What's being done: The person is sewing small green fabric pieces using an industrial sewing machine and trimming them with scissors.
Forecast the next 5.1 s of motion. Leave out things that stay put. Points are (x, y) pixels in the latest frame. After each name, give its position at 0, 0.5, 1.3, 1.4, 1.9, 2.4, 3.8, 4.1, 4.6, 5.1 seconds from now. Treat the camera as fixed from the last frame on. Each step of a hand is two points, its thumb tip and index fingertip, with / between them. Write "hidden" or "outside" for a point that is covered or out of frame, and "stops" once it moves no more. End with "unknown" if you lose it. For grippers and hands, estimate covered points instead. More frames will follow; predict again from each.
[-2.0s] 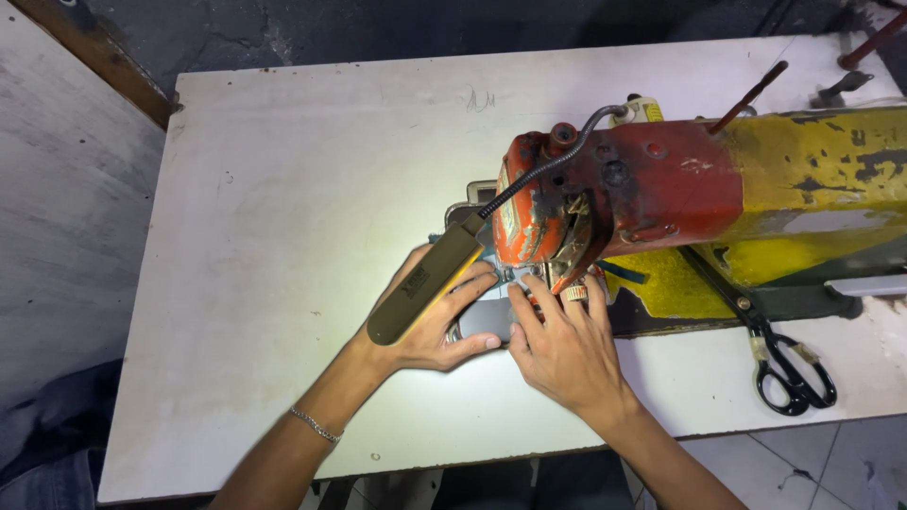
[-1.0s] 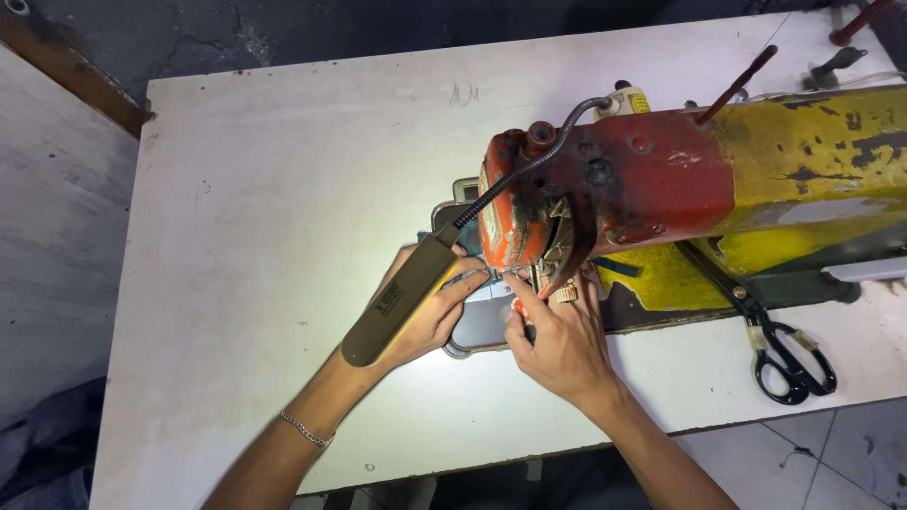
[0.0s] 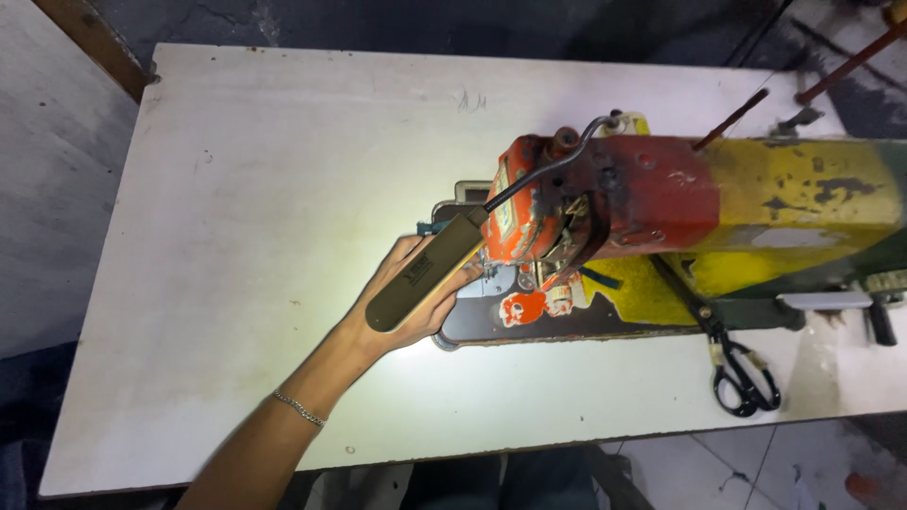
green fabric lattice square: (456, 235) (469, 275) (474, 309) (475, 304) (463, 304) (463, 308) (476, 310) stops
left hand: (458, 286)/(472, 274) (447, 290)/(459, 249) (469, 317)/(474, 299) (463, 316)/(471, 294) (442, 328)/(449, 273) (438, 332)/(435, 243) (476, 318)/(477, 287) (473, 321)/(477, 287) (472, 323)/(484, 309) (475, 324)/(484, 306)

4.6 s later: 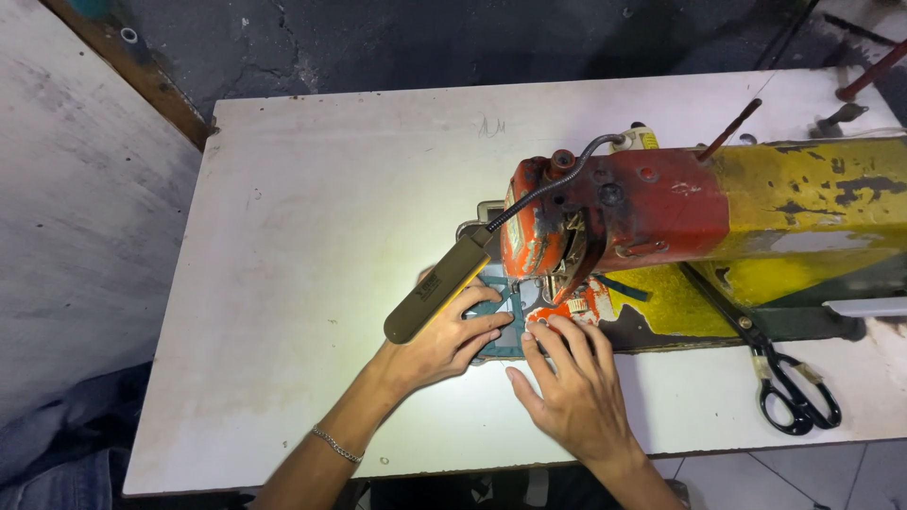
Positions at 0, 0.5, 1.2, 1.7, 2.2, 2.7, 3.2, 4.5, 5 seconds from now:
green fabric lattice square: (497, 317) (501, 314) (498, 305) (493, 301) (493, 295) (490, 284) (495, 277) (499, 246) (497, 255)
left hand: (496, 332)/(508, 319) (498, 334)/(508, 316) (493, 314)/(504, 304) (485, 310)/(502, 305) (484, 303)/(504, 300) (485, 296)/(503, 290) (493, 302)/(501, 284) (494, 284)/(492, 271) (495, 282)/(489, 274)
right hand: (510, 367)/(526, 338) (509, 373)/(528, 342) (508, 352)/(522, 329) (508, 358)/(518, 326) (511, 359)/(518, 331) (509, 356)/(523, 315) (521, 343)/(522, 304) unknown

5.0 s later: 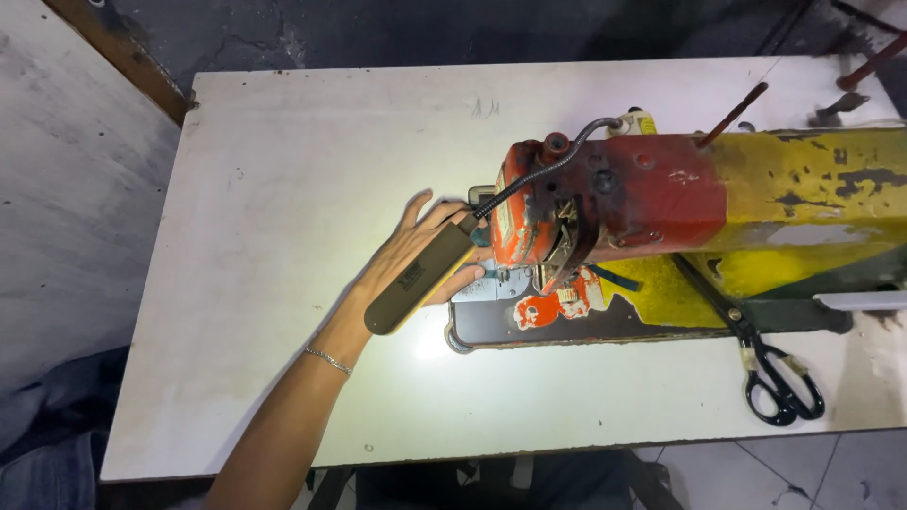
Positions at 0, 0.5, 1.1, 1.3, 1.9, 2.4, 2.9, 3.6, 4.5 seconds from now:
green fabric lattice square: (482, 244) (467, 280) (460, 310) (477, 321) (482, 320) (475, 298) (475, 294) (477, 285) (478, 256)
left hand: (479, 272)/(473, 263) (465, 285)/(460, 264) (423, 291)/(417, 251) (474, 328)/(475, 294) (497, 318)/(487, 288) (487, 300)/(479, 271) (490, 328)/(495, 297) (485, 328)/(493, 290) (478, 286)/(473, 280)

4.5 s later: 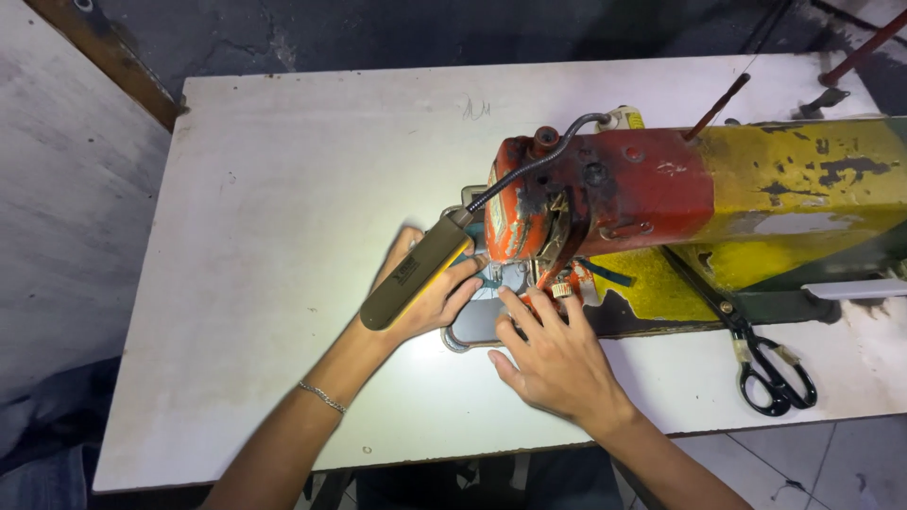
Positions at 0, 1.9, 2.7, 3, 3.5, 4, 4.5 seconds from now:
green fabric lattice square: (475, 249) (449, 235) (383, 320) (380, 316) (384, 320) (381, 326) (331, 327)
black tailor scissors: (737, 324) (737, 324) (737, 337) (633, 361) (428, 408) (434, 409) (693, 369)
left hand: (475, 279)/(470, 274) (445, 207)/(450, 199) (349, 280)/(352, 294) (343, 284)/(349, 297) (345, 286)/(346, 304) (344, 288)/(342, 305) (354, 340)/(333, 306)

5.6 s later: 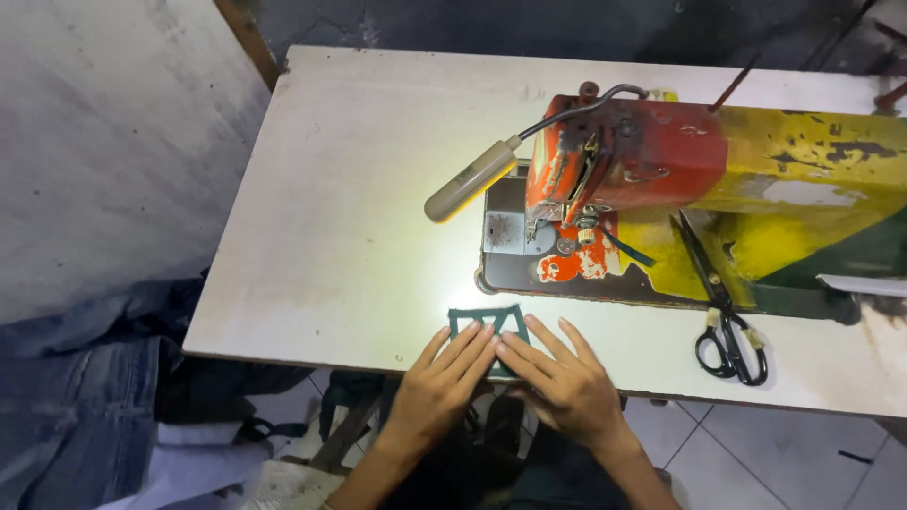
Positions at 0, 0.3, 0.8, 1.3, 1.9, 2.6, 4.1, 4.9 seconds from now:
green fabric lattice square: (488, 340) (519, 346) (537, 292) (540, 306) (511, 280) (519, 288) (510, 299) (528, 315)
short green fabric strip: (629, 251) (629, 251) (629, 251) (629, 251) (610, 245) (558, 287) (517, 270) (531, 285)
left hand: (474, 364)/(496, 340) (497, 321)/(502, 311) (535, 281)/(530, 250) (527, 302)/(511, 254) (496, 286)/(492, 255) (492, 278)/(490, 242) (499, 279)/(496, 263) (497, 295)/(495, 287)
right hand: (501, 395)/(497, 346) (568, 336)/(557, 329) (568, 298)/(564, 284) (570, 290)/(561, 301) (620, 263)/(619, 253) (573, 310)/(577, 298) (541, 285)/(545, 272) (573, 291)/(567, 275)

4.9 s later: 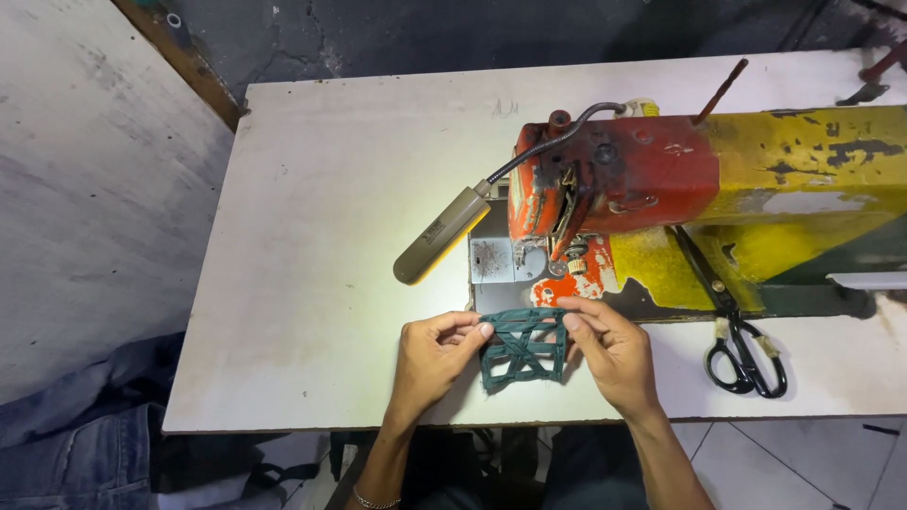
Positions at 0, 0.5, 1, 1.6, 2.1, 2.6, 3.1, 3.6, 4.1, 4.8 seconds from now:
green fabric lattice square: (523, 350) (523, 352) (519, 351) (519, 347) (519, 339) (536, 352) (535, 355) (537, 364) (539, 361) (507, 315)
left hand: (488, 332)/(485, 322) (491, 336)/(485, 322) (491, 336)/(483, 326) (509, 344)/(498, 319) (513, 330)/(506, 307) (521, 334)/(520, 315) (520, 332)/(518, 324) (538, 352)/(525, 320) (555, 349)/(533, 305) (487, 297)/(467, 255)
right hand: (567, 319)/(559, 301) (549, 337)/(550, 305) (553, 332)/(550, 311) (557, 332)/(554, 311) (561, 325)/(557, 310) (544, 333)/(547, 305) (544, 333)/(546, 319) (554, 321)/(549, 311) (575, 313)/(567, 296) (531, 291)/(546, 280)

